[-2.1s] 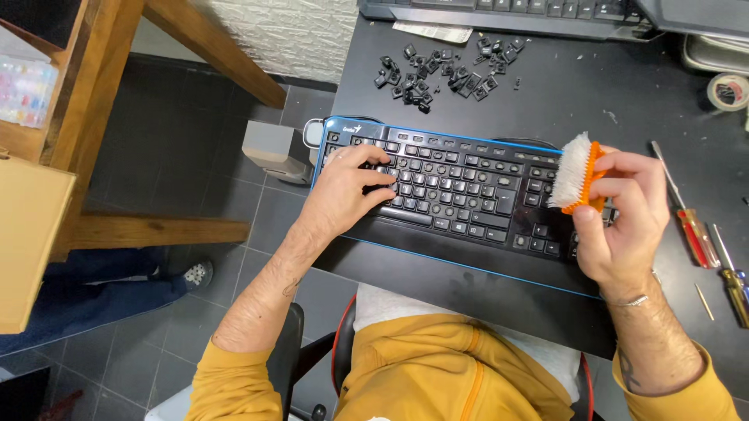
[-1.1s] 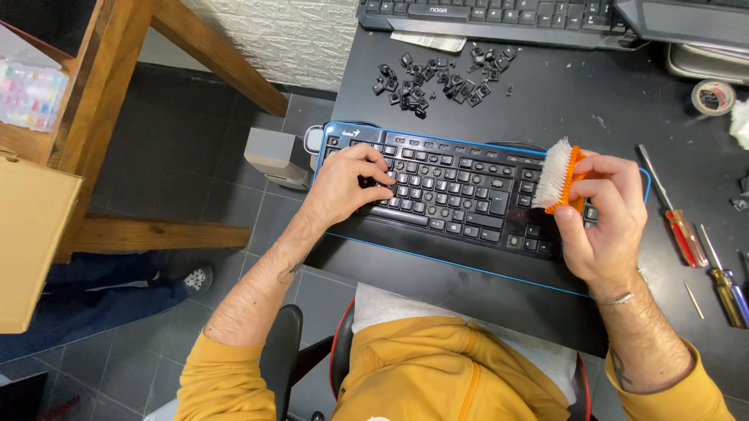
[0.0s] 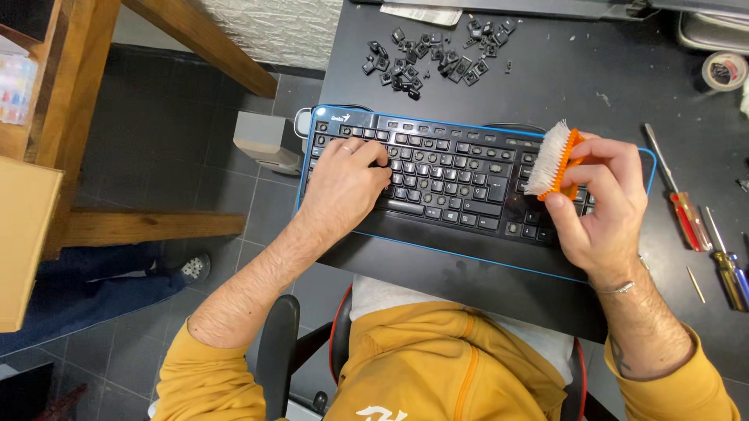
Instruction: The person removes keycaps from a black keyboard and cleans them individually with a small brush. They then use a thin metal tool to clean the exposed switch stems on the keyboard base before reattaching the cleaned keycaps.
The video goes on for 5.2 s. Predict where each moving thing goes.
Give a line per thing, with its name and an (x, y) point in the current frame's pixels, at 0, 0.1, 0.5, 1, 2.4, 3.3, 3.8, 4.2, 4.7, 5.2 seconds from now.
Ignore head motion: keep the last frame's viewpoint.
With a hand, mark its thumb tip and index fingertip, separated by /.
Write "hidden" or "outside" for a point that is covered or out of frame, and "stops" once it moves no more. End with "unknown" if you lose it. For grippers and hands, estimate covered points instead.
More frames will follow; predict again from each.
orange brush with white bristles: (554, 163) (554, 162) (557, 159) (557, 161) (549, 163) (558, 156) (551, 155) (540, 163) (537, 166) (543, 159)
black keycap: hidden hidden hidden hidden hidden hidden (454, 69) (491, 143) (506, 164) (510, 170)
left hand: (387, 175)/(382, 177) (382, 176)/(380, 180) (379, 175)/(380, 183) (372, 179)/(379, 184) (390, 179)/(384, 179) (427, 82)/(431, 71) (442, 68)/(453, 62) (486, 144)/(493, 127) (500, 169)/(505, 153) (506, 177)/(509, 161)
right hand: (554, 191)/(562, 183) (549, 186)/(561, 182) (550, 185)/(561, 181) (549, 186)/(560, 184) (542, 186)/(557, 181) (546, 181)/(562, 179) (536, 182)/(552, 179) (527, 194)/(543, 186) (512, 202)/(532, 189) (508, 191)/(531, 179)

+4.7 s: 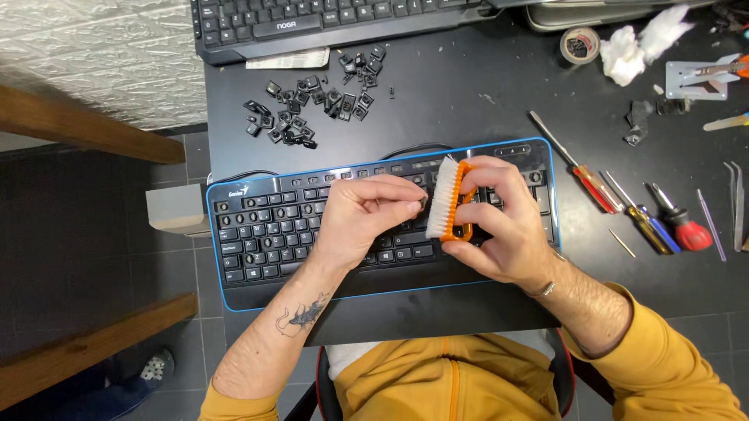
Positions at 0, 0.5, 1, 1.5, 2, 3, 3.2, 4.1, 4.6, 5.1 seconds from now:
orange brush with white bristles: (451, 200) (453, 193) (442, 235) (462, 190) (442, 216) (468, 166) (464, 169) (470, 164) (473, 161) (472, 167)
black keycap: (423, 202) (428, 208) (425, 204) (424, 208) (424, 209) (356, 155) (297, 132) (303, 143) (315, 162) (314, 184)
left hand: (418, 209)/(417, 191) (427, 216)/(424, 200) (425, 209)/(417, 199) (422, 211)/(411, 196) (427, 211)/(419, 201) (352, 158)/(350, 147) (303, 139)/(291, 128) (301, 149)/(303, 129) (312, 169)/(321, 159) (303, 191)/(310, 182)
right hand: (439, 244)/(455, 221) (432, 236)/(450, 214) (435, 287)/(447, 259) (445, 225)/(462, 212) (422, 263)/(448, 241) (450, 192)/(472, 189) (449, 195)/(466, 195) (457, 189)/(472, 189) (457, 186)/(474, 186) (456, 192)/(474, 194)

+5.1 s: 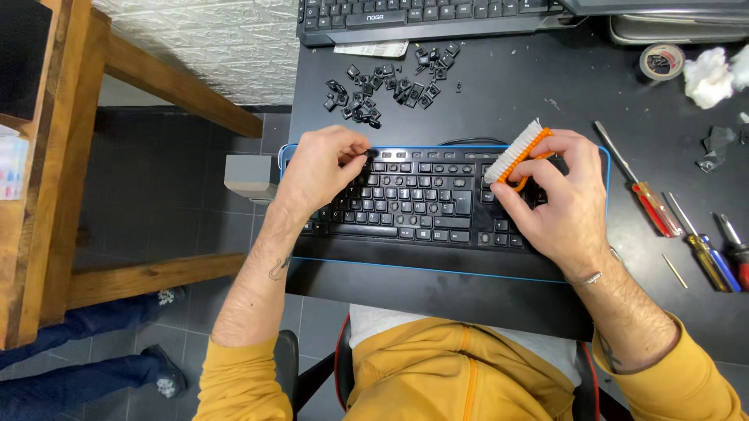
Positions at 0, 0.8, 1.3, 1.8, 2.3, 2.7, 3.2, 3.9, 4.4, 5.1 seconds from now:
orange brush with white bristles: (518, 154) (544, 143) (573, 130) (569, 130) (569, 131) (568, 132) (566, 132) (555, 135) (553, 137) (547, 136)
black keycap: (371, 153) hidden hidden (389, 151) hidden hidden hidden hidden hidden hidden
left hand: (361, 157)/(368, 150) (382, 157)/(400, 166) (407, 146)/(418, 152) (380, 148)/(388, 150) (358, 155)/(406, 149) (373, 147)/(394, 127) (392, 149)/(402, 154) (396, 148)/(404, 144) (384, 143)/(399, 145) (399, 146)/(406, 151)
right hand: (499, 176)/(515, 179) (521, 164)/(538, 171) (550, 150)/(567, 154) (544, 150)/(564, 154) (546, 149)/(564, 154) (546, 151)/(564, 156) (542, 150)/(562, 156) (534, 154)/(552, 160) stops

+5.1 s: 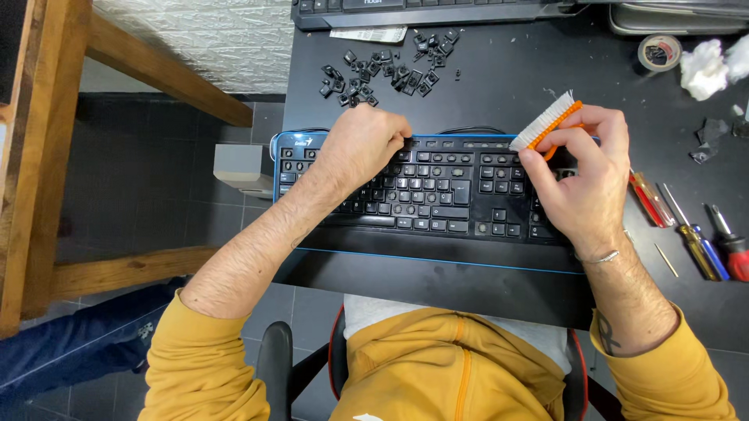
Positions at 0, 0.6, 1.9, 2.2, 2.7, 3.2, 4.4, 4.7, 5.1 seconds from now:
orange brush with white bristles: (548, 124) (549, 124) (534, 132) (527, 139) (500, 165) (477, 181) (477, 190) (505, 151) (497, 142)
black keycap: hidden hidden hidden (465, 93) (456, 154) (465, 158) (459, 154) (467, 170) (462, 164)
left hand: (396, 133)/(403, 139) (383, 100)/(391, 91) (454, 87)/(458, 87) (457, 91)/(468, 80) (452, 158)/(454, 143) (464, 164)/(469, 141) (456, 159)/(457, 141) (464, 168)/(464, 164) (457, 158)/(466, 155)
right hand: (530, 145)/(546, 149) (529, 143)/(547, 148) (510, 156)/(531, 154) (502, 169)/(524, 164) (472, 201)/(494, 186) (456, 218)/(475, 203) (454, 229)/(477, 213) (472, 183)/(498, 178) (470, 161)/(492, 162)

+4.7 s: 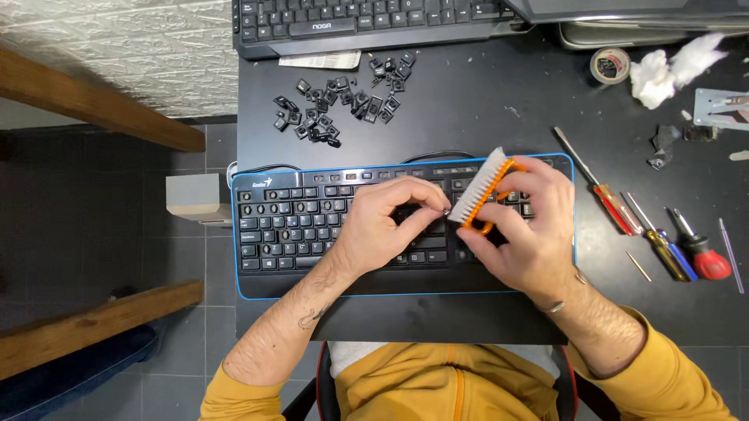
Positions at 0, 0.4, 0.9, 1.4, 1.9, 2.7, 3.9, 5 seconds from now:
orange brush with white bristles: (483, 189) (472, 176) (537, 143) (544, 147) (535, 155) (466, 212) (576, 136) (600, 125)
black keycap: (447, 213) (438, 199) hidden hidden hidden (450, 188) (434, 174) (476, 166)
left hand: (443, 210)/(443, 207) (432, 193)/(441, 191) (439, 207)/(439, 196) (446, 205)/(434, 206) (438, 199)/(433, 203) (448, 185)/(453, 182) (427, 175)/(434, 164) (471, 169)/(476, 165)
right hand: (453, 226)/(479, 217) (446, 196)/(470, 197) (508, 163)/(529, 171) (514, 167)/(536, 175) (503, 182)/(527, 182) (448, 255)/(467, 235) (560, 157)/(572, 164) (585, 143)/(595, 149)

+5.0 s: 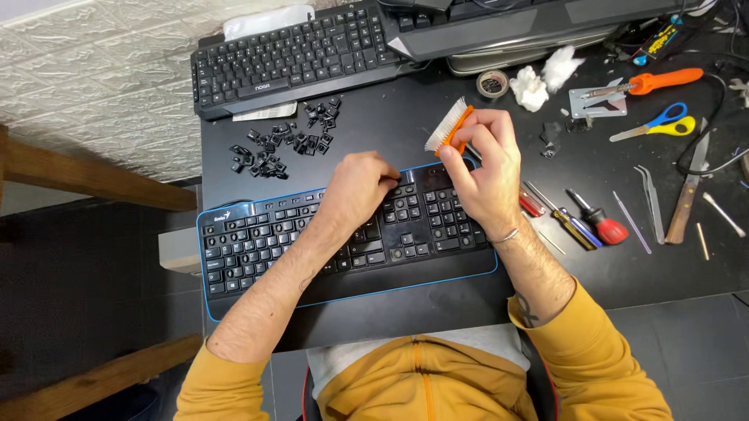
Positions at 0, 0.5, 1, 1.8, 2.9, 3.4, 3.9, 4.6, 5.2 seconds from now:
orange brush with white bristles: (452, 129) (448, 130) (445, 131) (447, 131) (434, 139) (420, 156) (418, 159) (419, 158) (408, 162)
left hand: (394, 182)/(398, 178) (389, 184)/(394, 178) (392, 182)/(396, 178) (389, 179)/(395, 176) (388, 179)/(392, 185) (273, 175)/(282, 195) (219, 161)/(224, 160) (227, 162)/(235, 165) (240, 147)/(237, 141)
right hand: (443, 143)/(457, 147) (439, 146)/(454, 150) (438, 145)/(452, 150) (438, 146)/(454, 149) (427, 155)/(442, 155) (415, 173)/(425, 171) (412, 175)/(423, 174) (415, 175)/(423, 173) (403, 182)/(414, 180)

